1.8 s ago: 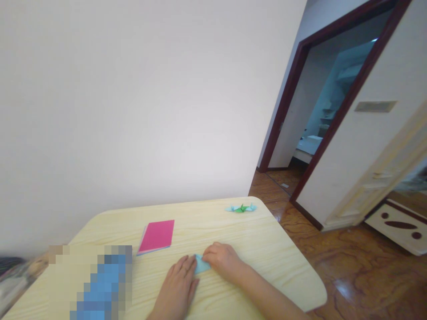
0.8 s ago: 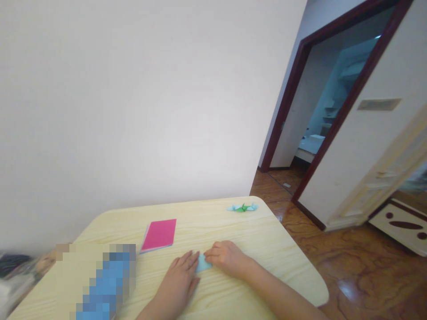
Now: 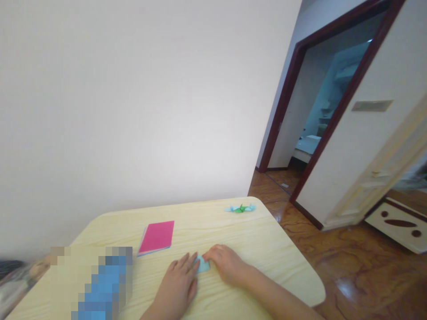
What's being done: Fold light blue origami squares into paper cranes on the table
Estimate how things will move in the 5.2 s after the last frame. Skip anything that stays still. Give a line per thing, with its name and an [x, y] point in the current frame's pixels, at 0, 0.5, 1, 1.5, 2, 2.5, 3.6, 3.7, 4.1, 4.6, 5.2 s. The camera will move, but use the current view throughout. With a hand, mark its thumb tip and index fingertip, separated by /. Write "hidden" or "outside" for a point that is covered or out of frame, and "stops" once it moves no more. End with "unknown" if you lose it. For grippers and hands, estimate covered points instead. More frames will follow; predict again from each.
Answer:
left hand: [191, 280]/[202, 262] [192, 279]/[202, 263] [188, 282]/[202, 258] [193, 269]/[201, 267] [196, 261]/[201, 266] [200, 264]/[207, 259] [196, 286]/[203, 262] [190, 281]/[199, 259] [197, 289]/[205, 266] stops
right hand: [215, 264]/[205, 261] [212, 266]/[204, 263] [215, 266]/[205, 261] [212, 259]/[205, 257] [206, 265]/[206, 262] [209, 258]/[211, 257] [209, 259]/[211, 259] [209, 259]/[211, 259] [209, 260]/[212, 259] [209, 262]/[211, 258] [210, 267]/[211, 263]

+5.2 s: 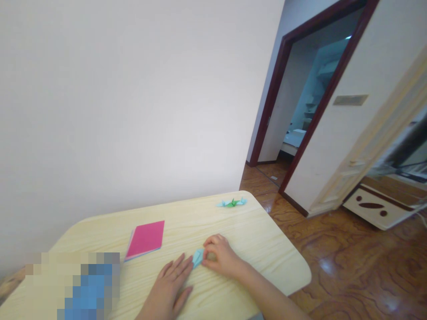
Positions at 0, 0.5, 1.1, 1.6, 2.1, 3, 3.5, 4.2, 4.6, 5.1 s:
light blue origami paper: [197, 258] [198, 259] [196, 267] [196, 267] [196, 266] [198, 268] [199, 266] stops
left hand: [189, 286]/[197, 264] [190, 280]/[194, 267] [199, 306]/[197, 277] [194, 302]/[196, 275] [195, 301]/[196, 275] [197, 303]/[197, 276] [195, 303]/[198, 272] [198, 300]/[198, 260] [200, 299]/[199, 260] [193, 278]/[200, 275]
right hand: [203, 264]/[204, 260] [203, 256]/[195, 254] [199, 254]/[200, 256] [200, 256]/[198, 256] [201, 257]/[198, 257] [204, 262]/[198, 266] [207, 262]/[199, 266] [201, 285]/[197, 257] [205, 276]/[203, 254] [204, 269]/[198, 259]

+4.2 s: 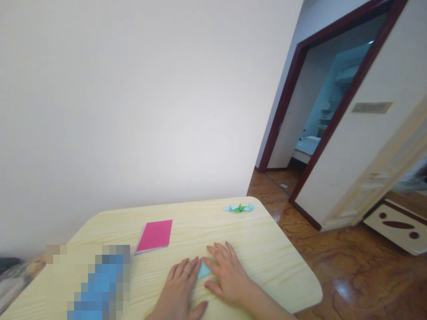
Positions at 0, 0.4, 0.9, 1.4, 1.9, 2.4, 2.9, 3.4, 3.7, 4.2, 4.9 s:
light blue origami paper: [204, 269] [204, 269] [205, 268] [206, 266] [207, 266] [207, 266] [208, 265] [206, 268] [205, 268] [208, 268] [206, 255]
left hand: [201, 302]/[202, 261] [203, 302]/[203, 263] [197, 280]/[204, 277] [200, 271]/[207, 266] [200, 276]/[209, 265] [202, 275]/[209, 265] [201, 302]/[211, 276] [199, 309]/[208, 279] [198, 313]/[203, 285] [193, 293]/[196, 270] [199, 260]/[199, 246]
right hand: [205, 288]/[202, 259] [209, 279]/[208, 256] [208, 272]/[203, 261] [212, 270]/[210, 269] [212, 265]/[213, 265] [213, 266]/[214, 262] [218, 261]/[215, 258] [211, 258]/[213, 255] [210, 257]/[211, 254] [213, 254]/[207, 256] [211, 250]/[208, 255]

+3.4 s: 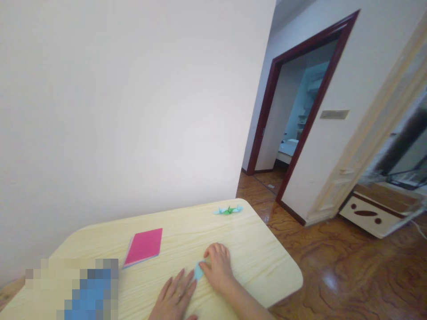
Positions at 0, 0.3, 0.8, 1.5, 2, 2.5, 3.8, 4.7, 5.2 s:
light blue origami paper: [199, 271] [198, 272] [202, 271] [199, 259] [188, 235] [184, 237] [188, 232] [181, 242] [180, 240]
left hand: [194, 312]/[201, 281] [192, 317]/[197, 289] [187, 298]/[190, 275] [192, 264]/[192, 251] [186, 234]/[185, 236] [186, 240]/[183, 244] [180, 238]/[179, 240] [178, 238]/[179, 238] [175, 235]/[176, 234]
right hand: [203, 261]/[205, 258] [203, 261]/[204, 257] [206, 257]/[199, 259] [203, 253]/[201, 259] [193, 233]/[188, 235] [192, 234]/[188, 235] [194, 233]/[192, 234] [192, 242]/[186, 245] [201, 241]/[189, 240]

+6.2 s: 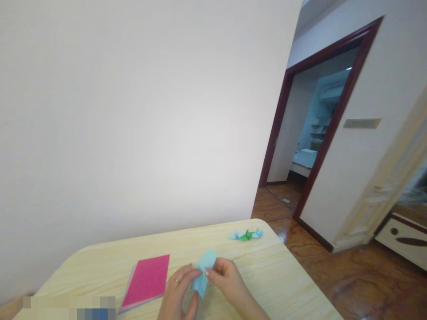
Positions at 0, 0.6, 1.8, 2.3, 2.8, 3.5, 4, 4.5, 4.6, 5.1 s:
light blue origami paper: [204, 271] [200, 275] [199, 295] [199, 298] [199, 302] [199, 304] stops
left hand: [194, 289]/[200, 274] [198, 280]/[197, 276] [199, 286]/[200, 287] [199, 287]/[199, 291] [199, 287]/[201, 291] [199, 289]/[200, 294] stops
right hand: [204, 271]/[203, 272] [197, 281]/[193, 282] [207, 280]/[201, 282] [203, 283]/[203, 285] [204, 283]/[204, 282] [203, 282]/[202, 285] [206, 279]/[203, 284] [202, 283]/[201, 286] stops

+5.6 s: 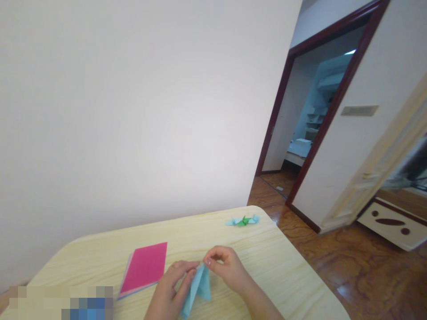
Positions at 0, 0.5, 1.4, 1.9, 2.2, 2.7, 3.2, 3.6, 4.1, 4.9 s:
light blue origami paper: [199, 285] [207, 284] [203, 279] [200, 282] [198, 286] [195, 279] [197, 274] [196, 276] [198, 283] [197, 287]
left hand: [195, 273]/[200, 268] [199, 278]/[203, 276] [195, 275]/[196, 270] [196, 273]/[200, 270] [196, 273]/[195, 266] [192, 270]/[191, 270] [195, 274]/[196, 273] [196, 274]/[195, 273] [196, 273]/[197, 268] [198, 272]/[198, 276]
right hand: [204, 259]/[204, 263] [206, 257]/[205, 261] [209, 268]/[203, 259] [206, 269]/[202, 263] [205, 268]/[203, 268] [205, 271]/[204, 268] [203, 268]/[204, 265] [204, 270]/[202, 271] [206, 271]/[202, 273] [207, 270]/[205, 275]

